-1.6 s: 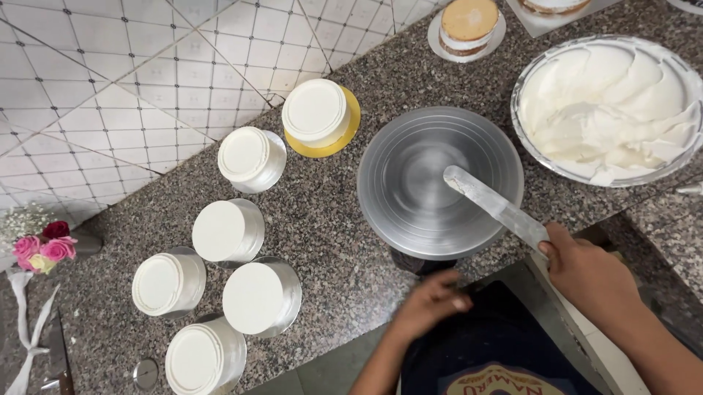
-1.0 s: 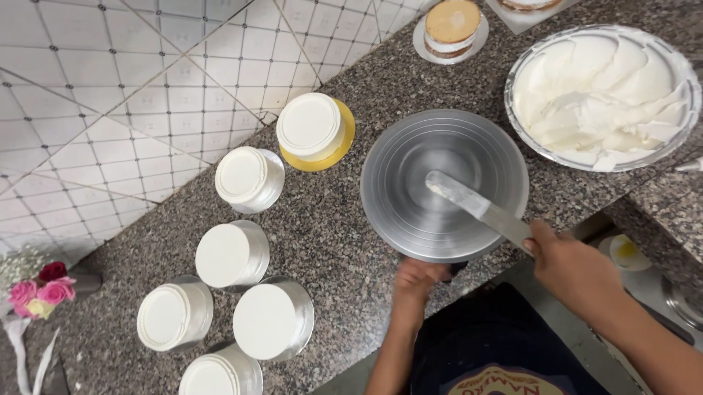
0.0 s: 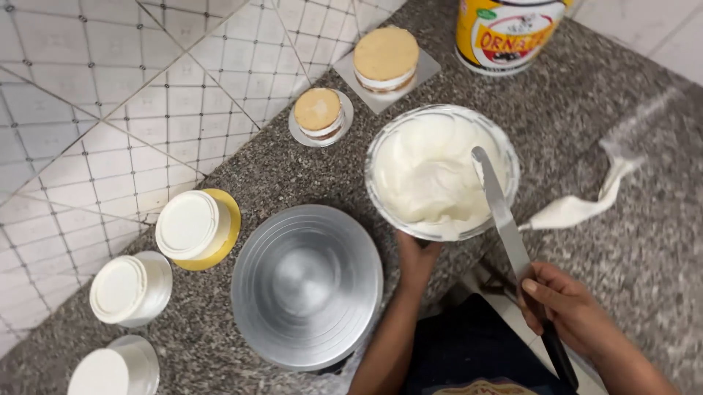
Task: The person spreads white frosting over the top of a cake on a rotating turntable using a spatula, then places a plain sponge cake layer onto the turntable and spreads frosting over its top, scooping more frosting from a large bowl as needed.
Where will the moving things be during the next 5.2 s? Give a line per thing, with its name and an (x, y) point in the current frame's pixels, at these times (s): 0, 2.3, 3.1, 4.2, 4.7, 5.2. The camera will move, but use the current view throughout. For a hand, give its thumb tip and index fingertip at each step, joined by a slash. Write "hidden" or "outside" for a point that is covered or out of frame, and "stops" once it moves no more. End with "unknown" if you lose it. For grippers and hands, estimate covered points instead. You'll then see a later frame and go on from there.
long metal spatula with black handle: (521, 263) (292, 326) (397, 196) hidden hidden hidden
round metal cake turntable: (308, 285) (308, 285) (351, 262) hidden hidden (373, 253)
large metal bowl of frosting: (442, 172) (493, 124) stops
dark wiping cloth: hidden hidden (330, 280) hidden (321, 338) (336, 331)
right hand: (530, 278)/(518, 280) (346, 326)/(322, 310) (398, 216)/(395, 214) unknown

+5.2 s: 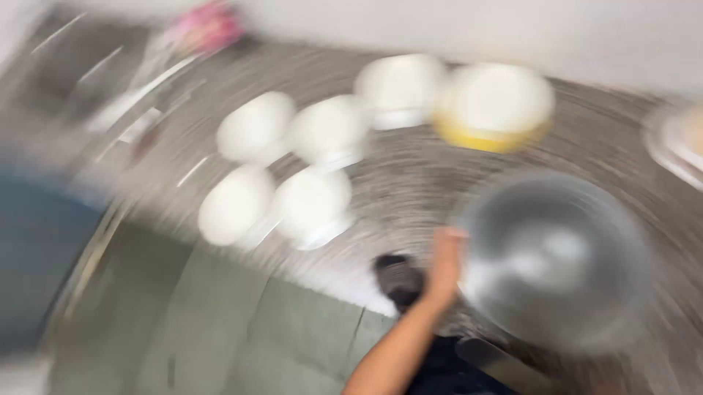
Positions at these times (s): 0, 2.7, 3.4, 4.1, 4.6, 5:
long metal spatula with black handle: hidden hidden outside (694, 359) (682, 342) (674, 332)
round metal cake turntable: (555, 261) (677, 268) stops
small layered sponge cake: (690, 137) (584, 163) (626, 188) (633, 195) (638, 201) (641, 200)
round silver cake board: (676, 148) (578, 175) (627, 193) (631, 195) (638, 201) (643, 204)
left hand: (460, 244)/(453, 231) (548, 215)/(565, 209) (596, 227)/(611, 214) (594, 236)/(611, 225) (597, 242)/(616, 240) (605, 244)/(621, 235)

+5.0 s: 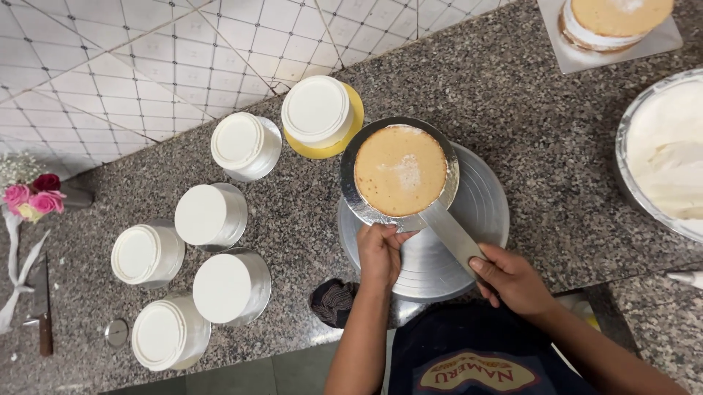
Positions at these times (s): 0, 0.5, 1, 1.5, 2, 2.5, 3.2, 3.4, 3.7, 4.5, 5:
long metal spatula with black handle: (472, 257) (479, 255) (527, 255) (510, 282) (490, 287) stops
small layered sponge cake: (401, 170) (416, 163) (504, 149) (461, 196) (427, 210) (419, 212) (429, 217) stops
round silver cake board: (399, 176) (411, 187) (425, 102) (442, 84) stops
left hand: (388, 225)/(395, 209) (394, 229)/(399, 219) (398, 129)/(398, 117) (344, 170)/(345, 165) (308, 224)/(316, 217) (332, 220)/(333, 208) (442, 217)/(434, 180) (463, 218)/(448, 177) (463, 216)/(447, 176) (458, 213)/(443, 175) (458, 212)/(442, 174)
right hand: (473, 260)/(467, 270) (482, 260)/(475, 271) (532, 267)/(526, 279) (519, 292)/(510, 298) (497, 296)/(492, 304) stops

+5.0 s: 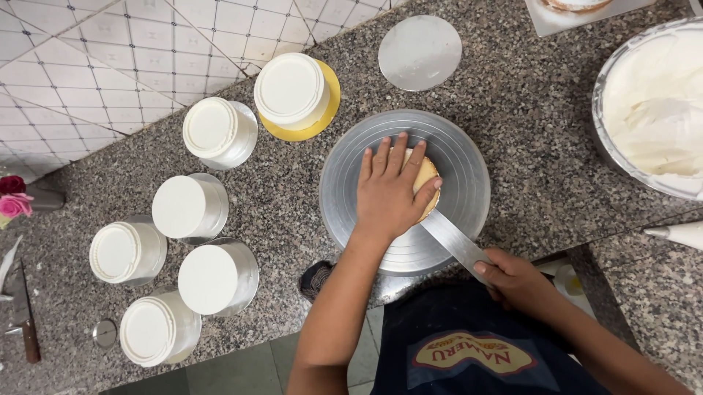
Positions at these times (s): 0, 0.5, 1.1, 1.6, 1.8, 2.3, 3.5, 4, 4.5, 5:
long metal spatula with black handle: (472, 257) (482, 260) (539, 226) (462, 239) (438, 255) (425, 252) (469, 225) (459, 239) (394, 247) (356, 253)
dark wiping cloth: (314, 280) (314, 280) (314, 280) (314, 280) (314, 280) (314, 280) (342, 289) (339, 287) (357, 294) (303, 329)
left hand: (440, 181)/(422, 143) (441, 180)/(423, 142) (321, 193)/(403, 164) (287, 225)/(362, 185) (272, 232)/(342, 179) (264, 271)/(306, 207) (364, 291)/(334, 269) (349, 285)/(326, 275) (345, 308)/(345, 286) (296, 320)/(285, 338)
right hand: (479, 265)/(478, 274) (491, 269)/(493, 282) (548, 251)/(544, 213) (473, 254)/(469, 227) (457, 275)/(450, 245) (443, 277)/(433, 250) (497, 260)/(478, 228) (495, 272)/(472, 238) (378, 198)/(356, 196) (377, 237)/(358, 244)

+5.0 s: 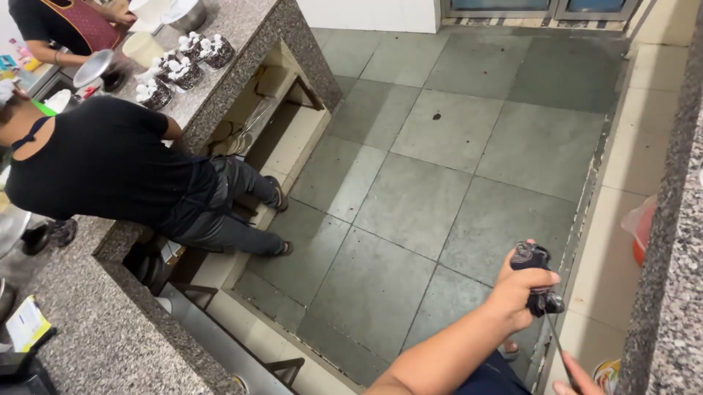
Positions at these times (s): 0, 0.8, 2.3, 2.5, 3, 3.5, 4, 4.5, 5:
long metal spatula with black handle: (556, 340) outside outside outside outside outside outside stops
dark wiping cloth: (535, 276) (590, 353) (585, 372) stops
left hand: (552, 279)/(534, 244) (587, 361)/(607, 333) outside outside outside outside outside outside outside
right hand: (559, 381)/(565, 350) outside outside outside outside outside outside stops

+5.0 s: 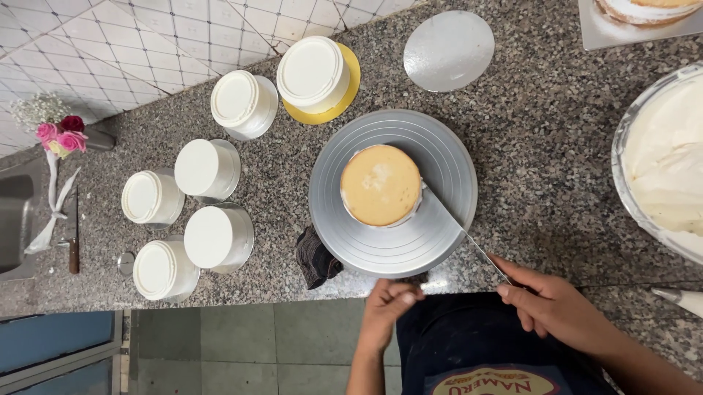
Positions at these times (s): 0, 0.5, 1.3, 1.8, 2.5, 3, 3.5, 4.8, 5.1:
long metal spatula with black handle: (488, 257) (494, 265) (489, 227) (484, 248) (488, 264) (472, 218) (471, 224) (513, 267) (483, 223)
left hand: (411, 295)/(408, 273) (358, 268)/(362, 258) (374, 277)/(380, 274) (337, 262)/(340, 253) (363, 281)/(373, 279) (343, 266)/(345, 261) (400, 283)/(405, 271) (363, 273)/(364, 270) (343, 263)/(347, 259)
right hand: (499, 285)/(493, 256) (502, 292)/(494, 259) (530, 262)/(488, 221) (526, 279)/(490, 242) (495, 291)/(491, 257) (514, 263)/(479, 223) (514, 259)/(481, 231) (514, 287)/(511, 255) (518, 272)/(494, 242)

